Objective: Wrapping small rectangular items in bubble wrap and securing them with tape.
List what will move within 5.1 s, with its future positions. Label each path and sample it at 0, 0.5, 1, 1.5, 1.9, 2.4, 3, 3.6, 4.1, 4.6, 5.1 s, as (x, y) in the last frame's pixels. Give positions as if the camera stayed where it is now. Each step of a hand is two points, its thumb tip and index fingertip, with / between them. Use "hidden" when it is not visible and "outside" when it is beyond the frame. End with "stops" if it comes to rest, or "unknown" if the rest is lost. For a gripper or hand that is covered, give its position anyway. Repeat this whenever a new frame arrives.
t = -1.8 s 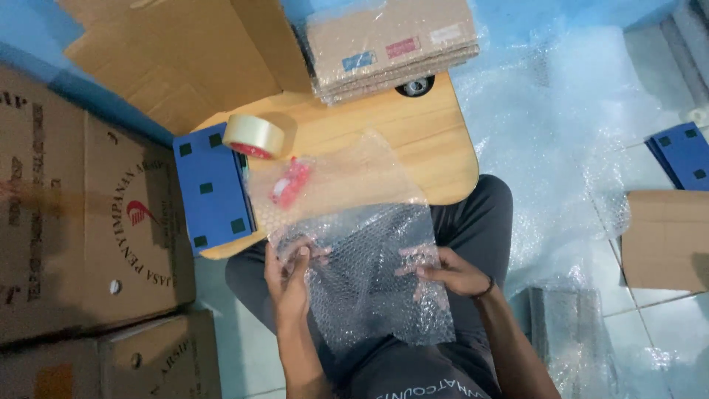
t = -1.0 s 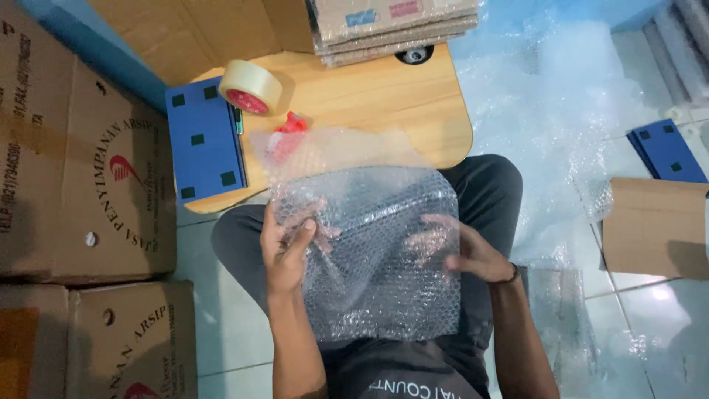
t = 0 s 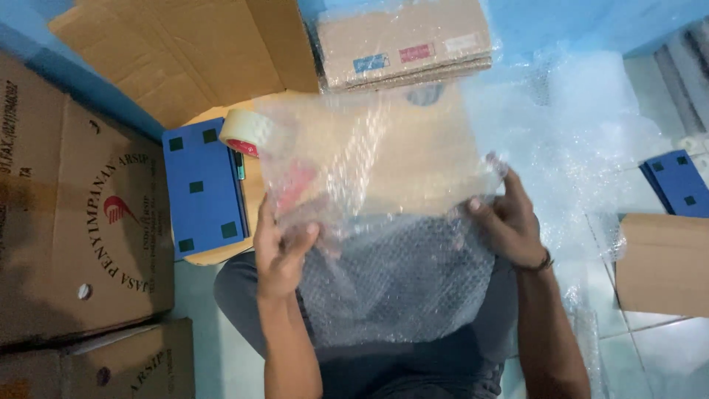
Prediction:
clear bubble wrap sheet: (379, 211) (400, 118) (397, 116) (393, 119) (391, 124) (394, 128) (389, 127) (492, 133) (473, 142) (412, 113) (406, 117)
left hand: (312, 228)/(280, 181) (339, 93)/(309, 40) (399, 143)/(402, 119) (397, 158)/(394, 132) (388, 164)/(378, 134) (372, 236)/(372, 195) (360, 210)/(364, 206) (342, 188)/(350, 189) (398, 118)/(369, 66) (368, 81)/(350, 35) (374, 105)/(365, 84)
right hand: (478, 206)/(494, 159) (456, 97)/(472, 68) (449, 103)/(481, 65) (393, 179)/(397, 143) (404, 187)/(406, 149) (417, 233)/(402, 205) (422, 213)/(407, 203) (513, 178)/(492, 171) (458, 261)/(453, 221) (473, 182)/(500, 144) (435, 200)/(455, 175)

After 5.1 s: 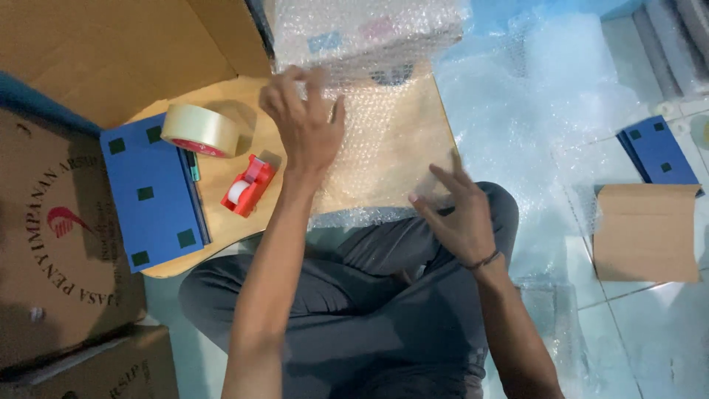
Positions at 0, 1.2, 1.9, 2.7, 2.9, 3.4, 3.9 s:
blue card with five dark squares: (147, 194) (147, 194) (147, 194) (147, 194) (147, 194) (147, 194) (160, 214)
left hand: (339, 95)/(324, 73) (376, 182)/(358, 142) (368, 180)/(354, 146) (330, 230)/(318, 211) (287, 279)/(282, 278) (105, 247)/(58, 243) (197, 247)/(119, 234)
right hand: (415, 198)/(434, 168) (390, 180)/(399, 138) (389, 185)/(389, 150) (408, 204)/(407, 202) (395, 269)/(394, 270) (347, 284)/(343, 281) (268, 307)/(265, 304)

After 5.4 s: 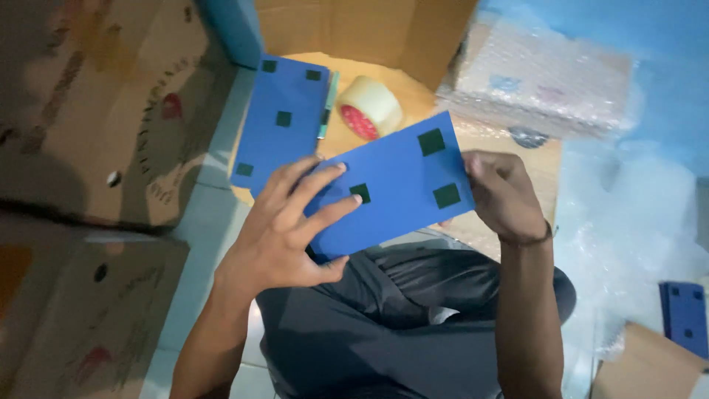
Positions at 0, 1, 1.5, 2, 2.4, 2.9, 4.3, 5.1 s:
clear bubble wrap sheet: (515, 139) (515, 139) (515, 139) (515, 139) (515, 139) (515, 139) (507, 150) (505, 153)
blue card with five dark squares: (371, 191) (510, 186) (490, 192) (480, 192) (479, 193) (479, 194) (481, 207) (484, 208)
left hand: (342, 254)/(359, 201) (451, 168)/(448, 163) (440, 175)/(435, 174) (434, 175)/(426, 170) (431, 176)/(423, 174) (432, 177)/(424, 174) (457, 222)/(449, 225) (447, 223)/(446, 228)
right hand: (469, 162)/(457, 174) (580, 214)/(579, 214) (554, 215)/(558, 216) (542, 215)/(547, 218) (540, 217)/(546, 219) (539, 216)/(546, 221) (497, 252)/(497, 247) (514, 260)/(499, 255)

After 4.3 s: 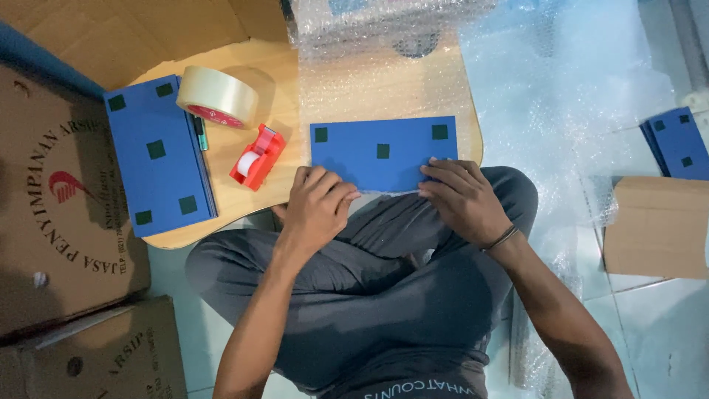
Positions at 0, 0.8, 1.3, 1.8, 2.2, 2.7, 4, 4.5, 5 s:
left hand: (356, 185)/(353, 191) (352, 189)/(351, 195) (350, 189)/(350, 193) (352, 194)/(352, 193) (352, 197)/(353, 194) (351, 197)/(354, 195) (344, 201)/(359, 196) (345, 201)/(358, 192) (354, 201)/(358, 195)
right hand: (419, 190)/(417, 185) (430, 194)/(417, 194) (431, 199)/(418, 197) (431, 196)/(421, 194) (433, 194)/(424, 192) (433, 189)/(426, 191) (437, 185)/(431, 198) (442, 198)/(427, 197) (445, 193)/(429, 195)

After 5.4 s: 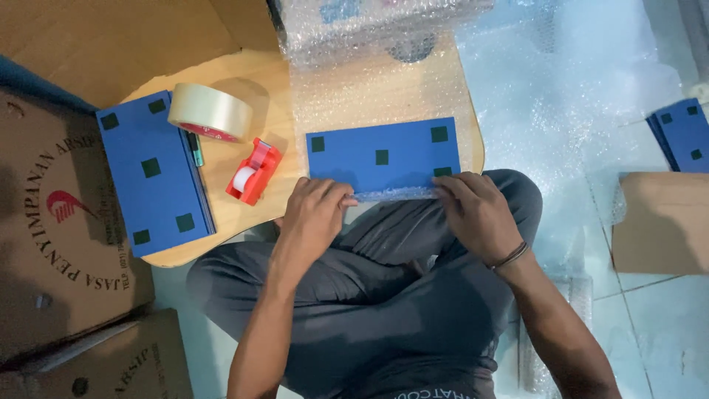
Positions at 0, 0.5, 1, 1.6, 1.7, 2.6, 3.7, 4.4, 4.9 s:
clear bubble wrap sheet: (380, 84) (372, 77) (375, 74) (366, 69) (375, 79) stops
red tape dispenser: (254, 172) (254, 172) (254, 172) (254, 172) (254, 172) (349, 230) (354, 235) (363, 239) (361, 239)
left hand: (350, 193)/(351, 194) (351, 187)/(341, 181) (345, 187)/(350, 178) (305, 206)/(300, 192) (281, 195)/(259, 179) (333, 260)/(342, 229) (332, 243)/(345, 224) (343, 244)/(348, 226) (342, 245)/(344, 226)
right hand: (439, 190)/(434, 178) (424, 176)/(421, 170) (381, 207)/(379, 168) (401, 174)/(394, 153) (402, 176)/(396, 155) (370, 246)/(369, 222) (405, 242)/(409, 253) (402, 248)/(417, 254) (412, 249)/(423, 256)

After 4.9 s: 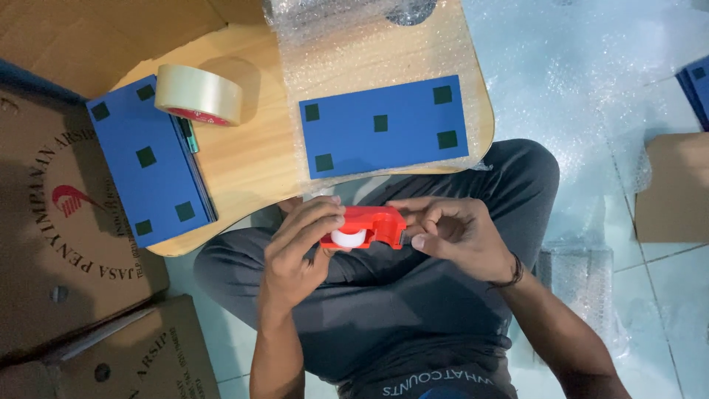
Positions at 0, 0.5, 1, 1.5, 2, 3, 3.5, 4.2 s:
red tape dispenser: (364, 227) (368, 232) (372, 234) (377, 240) (376, 243) (259, 173) (248, 165) (248, 165)
small piece of clear tape: hidden hidden hidden hidden hidden (464, 241) (445, 239) (436, 236)
left hand: (344, 234)/(345, 214) (349, 238)/(348, 216) (358, 243)/(351, 224) (366, 252)/(357, 232) (366, 259)/(355, 235) (257, 188)/(226, 167) (279, 197)/(236, 191) (355, 229)/(362, 241)
right hand: (419, 236)/(431, 242) (418, 240)/(431, 244) (416, 241)/(427, 245) (415, 243)/(436, 248) (414, 241)/(435, 247) (471, 251)/(483, 254) (463, 254)/(459, 245) (414, 251)/(424, 248)

